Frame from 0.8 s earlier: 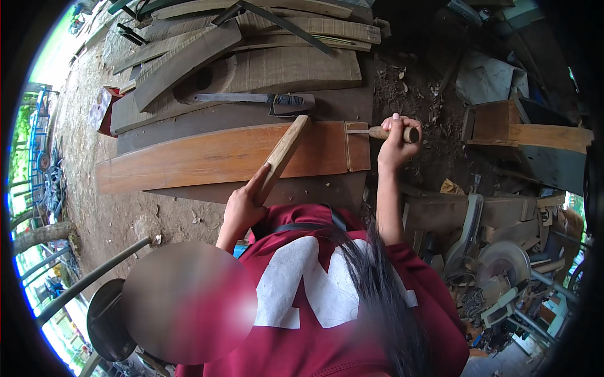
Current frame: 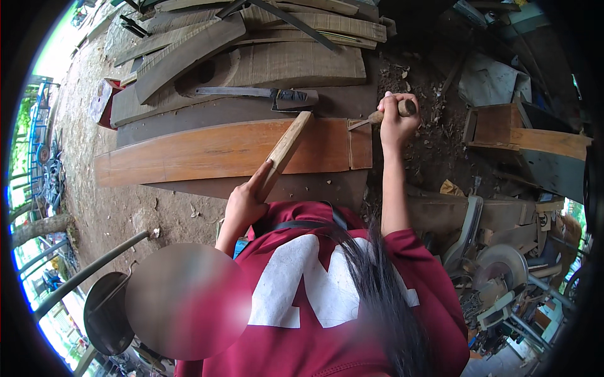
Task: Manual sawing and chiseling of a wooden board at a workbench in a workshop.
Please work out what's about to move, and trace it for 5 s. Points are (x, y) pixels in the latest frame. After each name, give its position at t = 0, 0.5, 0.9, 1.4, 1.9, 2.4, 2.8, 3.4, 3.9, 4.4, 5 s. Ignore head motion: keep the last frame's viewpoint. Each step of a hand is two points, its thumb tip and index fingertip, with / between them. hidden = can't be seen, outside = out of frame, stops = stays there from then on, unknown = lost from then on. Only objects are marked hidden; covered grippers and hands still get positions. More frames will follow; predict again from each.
wooden stick mallet: (284, 153) (299, 138) (366, 114) (400, 101) (413, 91) (393, 105) (388, 90) (413, 81) (413, 88) (380, 109) (302, 134)
wooden-handled chisel: (381, 116) (375, 110) hidden hidden hidden hidden hidden (373, 112) hidden hidden (390, 135)
left hand: (263, 207)/(267, 163) (269, 202)/(277, 150) (326, 155)/(374, 108) (351, 130)/(416, 90) (359, 132)/(419, 91) (348, 136)/(405, 99) (338, 123)/(394, 85) (364, 112)/(418, 72) (355, 119)/(419, 86) (342, 131)/(403, 102) (266, 188)/(283, 142)
right hand: (388, 94)/(392, 102) (375, 87)/(380, 95) (365, 95)/(371, 92) (359, 96)/(365, 93) (362, 99)/(374, 93) (362, 95)/(370, 101) (361, 91)/(369, 86) (357, 95)/(368, 84) (357, 92)/(363, 96) (360, 96)/(368, 92) (403, 117)/(408, 129)

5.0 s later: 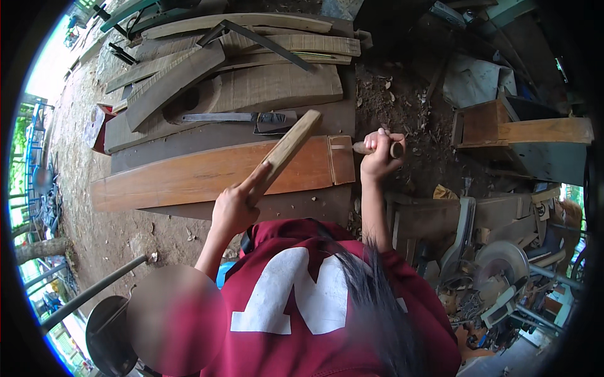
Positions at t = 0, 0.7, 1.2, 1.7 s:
wooden stick mallet: (283, 155) (273, 174) stops
left hand: (253, 209)/(265, 164) (252, 226)/(258, 186) stops

